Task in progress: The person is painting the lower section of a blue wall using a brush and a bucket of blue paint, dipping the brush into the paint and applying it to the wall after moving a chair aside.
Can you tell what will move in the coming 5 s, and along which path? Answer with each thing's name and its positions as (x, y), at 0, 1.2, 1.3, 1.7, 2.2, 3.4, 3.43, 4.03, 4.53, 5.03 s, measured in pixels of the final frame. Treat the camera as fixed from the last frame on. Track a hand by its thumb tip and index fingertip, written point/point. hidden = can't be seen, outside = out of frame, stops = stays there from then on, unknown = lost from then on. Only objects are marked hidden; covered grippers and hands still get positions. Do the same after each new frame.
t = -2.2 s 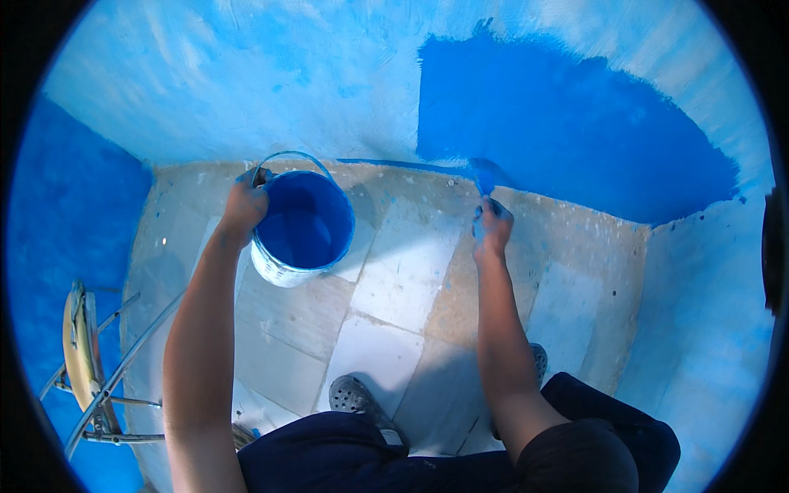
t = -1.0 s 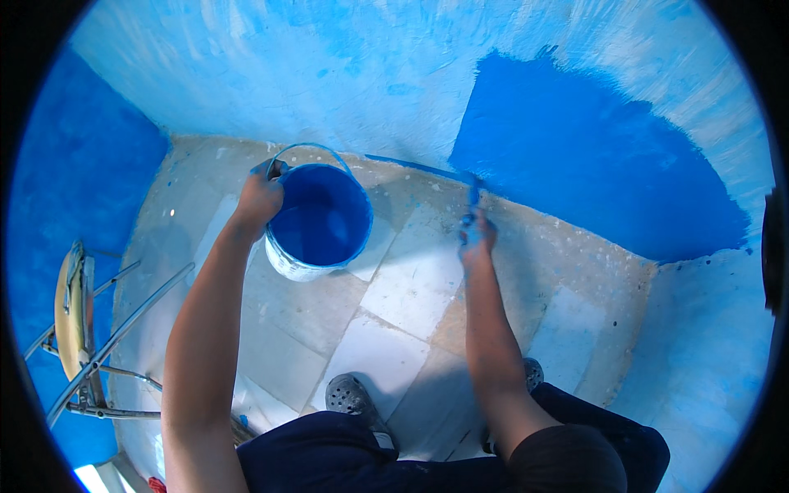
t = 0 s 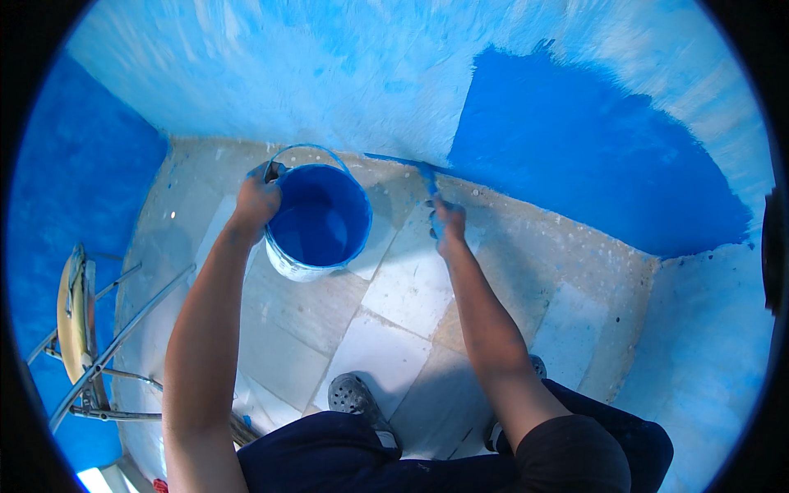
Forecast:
white bucket of blue paint: (317, 222) (316, 219) (315, 221) (326, 214) (346, 214) (325, 222) (324, 223) (338, 223) (339, 232) (333, 234)
blue paintbrush: (432, 189) (503, 189) (538, 201) (451, 196) (495, 188) (489, 187) (485, 185) (419, 156) hidden hidden
left hand: (279, 189)/(290, 176) (281, 187)/(293, 175) (280, 190)/(292, 176) (300, 174)/(310, 162) (334, 162)/(345, 156) (295, 186)/(309, 173) (299, 184)/(313, 172) (314, 182)/(330, 166) (308, 200)/(324, 174) (307, 199)/(327, 177)
right hand: (447, 192)/(441, 201) (502, 193)/(496, 202) (525, 202)/(518, 207) (468, 200)/(464, 210) (494, 191)/(487, 201) (486, 189)/(483, 198) (481, 187)/(479, 198) (443, 162)/(454, 150) (353, 215)/(354, 213) (335, 218)/(331, 216)

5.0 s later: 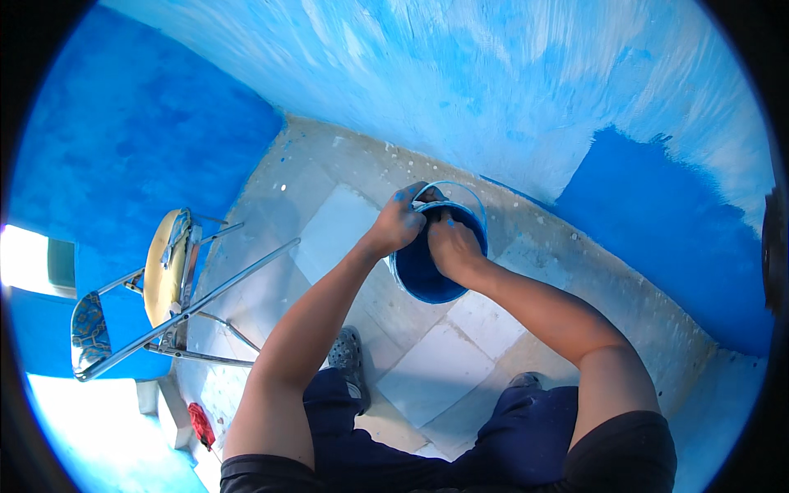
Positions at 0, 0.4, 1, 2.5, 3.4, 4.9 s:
white bucket of blue paint: (435, 256) (436, 255) (411, 214) (330, 193) stops
blue paintbrush: hidden hidden (438, 216) (418, 160) (480, 188) (540, 222)
left hand: (418, 221)/(439, 203) (418, 221)/(440, 206) (390, 177)/(396, 166) (300, 179)/(309, 161) stops
right hand: (440, 237)/(436, 234) (421, 264)/(419, 264) (464, 226)/(457, 229) (419, 168)/(421, 172) (479, 193)/(480, 198) (525, 231)/(525, 229)

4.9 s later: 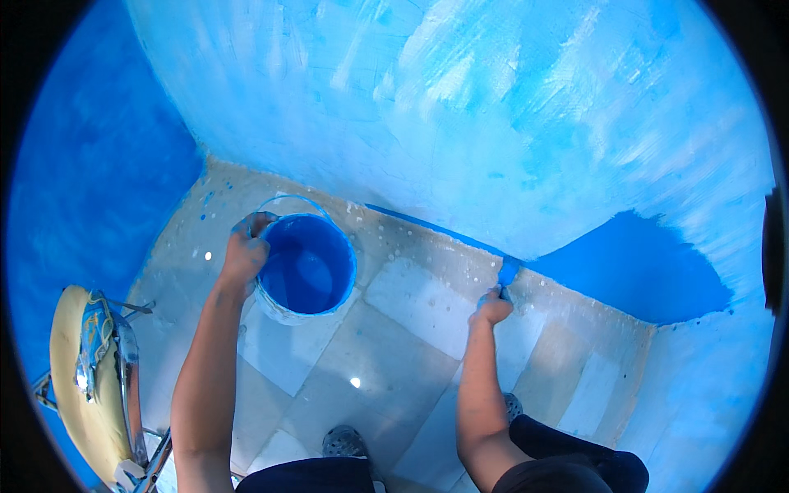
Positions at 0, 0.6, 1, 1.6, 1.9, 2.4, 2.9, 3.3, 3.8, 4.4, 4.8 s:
white bucket of blue paint: (306, 267) (306, 267) (314, 264) (317, 269) (333, 271) (364, 271) (349, 272) (345, 272) (336, 273) (328, 274) (335, 274)
blue paintbrush: (507, 276) (410, 244) (536, 287) (421, 241) (501, 262) (493, 268) (546, 294) (462, 259) (534, 289) (436, 243) (526, 277)
left hand: (265, 249)/(277, 223) (266, 250)/(276, 222) (280, 242)/(295, 216) (281, 244)/(293, 222) (297, 245)/(309, 222) (328, 242)/(343, 222) (312, 245)/(323, 223) (304, 248)/(315, 229) (296, 249)/(307, 231) (284, 258)/(294, 235) (290, 260)/(298, 236)
right hand: (494, 286)/(492, 284) (410, 258)/(412, 260) (528, 299)/(526, 298) (421, 253)/(425, 252) (503, 278)/(505, 275) (486, 283)/(485, 280) (531, 301)/(533, 297) (457, 270)/(456, 269) (525, 299)/(526, 292) (438, 259)/(435, 258) (514, 285)/(515, 280)

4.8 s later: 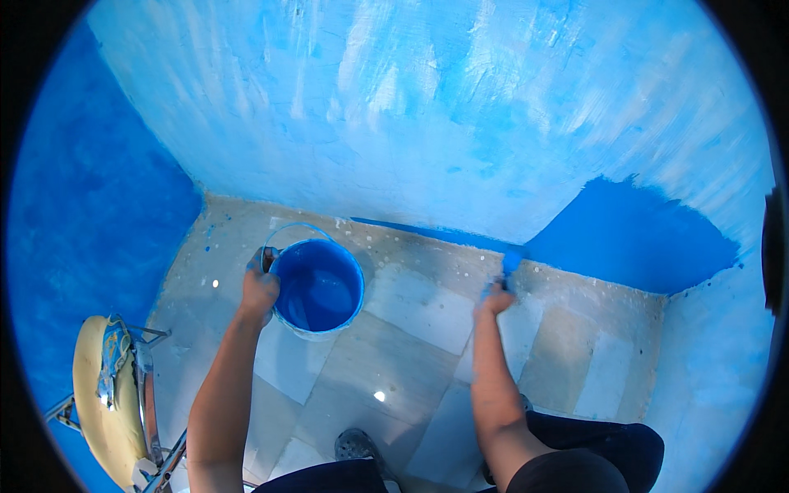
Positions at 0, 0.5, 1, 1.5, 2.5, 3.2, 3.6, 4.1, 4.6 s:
white bucket of blue paint: (317, 288) (315, 287) (319, 287) (311, 289) (294, 289) (301, 287) (304, 296) (306, 304) (304, 291)
blue paintbrush: (509, 267) (390, 245) (497, 266) (469, 262) (395, 237) (304, 288) (301, 281) (316, 288) (333, 295)
left hand: (275, 281)/(280, 258) (273, 275)/(278, 255) (276, 280)/(281, 262) (275, 280)/(276, 260) (251, 281)/(254, 267) (273, 270)/(269, 258) (278, 264)/(273, 257) (287, 263)/(281, 263) (278, 252)/(275, 254)
right hand: (499, 277)/(499, 272) (394, 260)/(394, 254) (484, 279)/(485, 277) (471, 274)/(469, 271) (407, 252)/(406, 243) (323, 302)/(316, 287) (305, 292)/(305, 274) (296, 320)/(290, 314) (362, 312)/(355, 304)

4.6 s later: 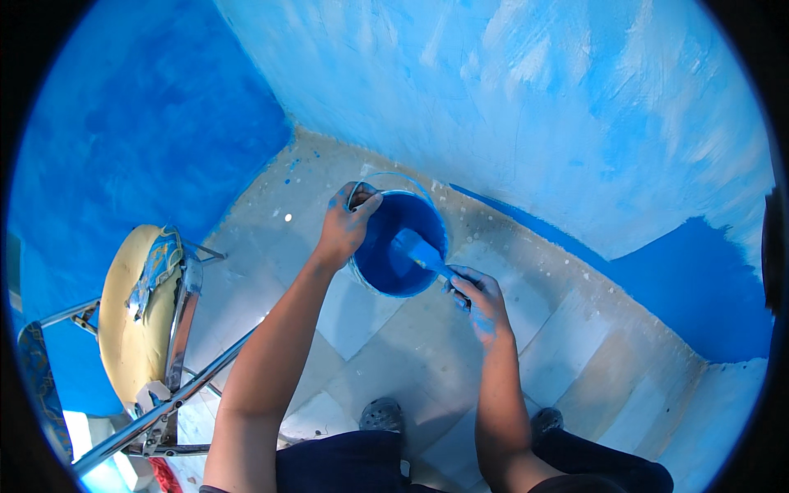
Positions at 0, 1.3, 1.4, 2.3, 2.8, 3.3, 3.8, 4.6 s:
white bucket of blue paint: (397, 244) (391, 236) (391, 236) (392, 237) (393, 236) (382, 236) (376, 236) (390, 234)
blue paintbrush: (427, 256) (454, 196) (464, 196) (457, 209) (533, 237) (465, 201) (490, 224) (450, 206)
left hand: (381, 197)/(375, 198) (365, 192)/(362, 196) (364, 191)/(361, 195) (364, 192)/(360, 196) (364, 192)/(361, 196) (349, 192)/(348, 197) (339, 197)/(337, 201) (361, 189)/(358, 193)
right hand: (452, 282)/(446, 271) (458, 206)/(452, 211) (471, 208)/(465, 213) (457, 227)/(450, 228) (522, 251)/(516, 252) (460, 208)/(461, 215) (483, 227)/(475, 228) (456, 220)/(455, 227)

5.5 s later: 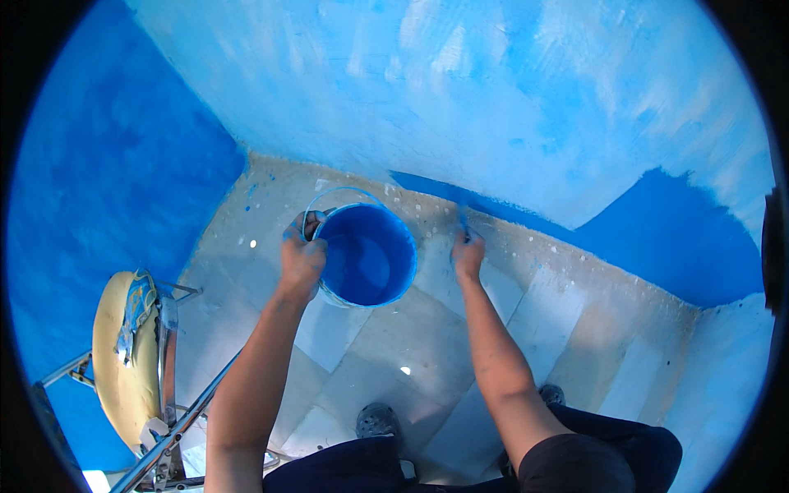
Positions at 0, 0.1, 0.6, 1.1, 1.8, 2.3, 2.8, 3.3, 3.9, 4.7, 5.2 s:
white bucket of blue paint: (364, 256) (375, 260) (388, 253) (382, 250) (387, 250) (377, 252) (356, 255) (348, 259) (342, 262) stops
blue paintbrush: (464, 222) (484, 222) (514, 234) (581, 263) (572, 247) (570, 253) (417, 218) (352, 182) (228, 144) (158, 263) (135, 319)
folding chair with yellow foam seat: (131, 360) (131, 360) (131, 360) (131, 360) (131, 360) (131, 360) (131, 360) (131, 360) (131, 360) (134, 387) (121, 395)
left hand: (324, 248)/(325, 223) (333, 248)/(335, 221) (344, 234)/(351, 213) (341, 233)/(346, 211) (340, 233)/(347, 213) (334, 234)/(340, 214) (322, 239)/(321, 219) (325, 239)/(319, 230) (253, 248)/(235, 231) (181, 407)/(158, 367) (185, 439)/(152, 408)
right hand: (465, 228)/(462, 232) (480, 234)/(478, 239) (508, 238)/(502, 245) (565, 265)/(559, 261) (559, 254)/(551, 255) (554, 252)/(543, 253) (429, 233)/(439, 242) (364, 208)/(389, 199) (235, 170)/(248, 178) (163, 292)/(172, 292) (158, 337)/(164, 332)

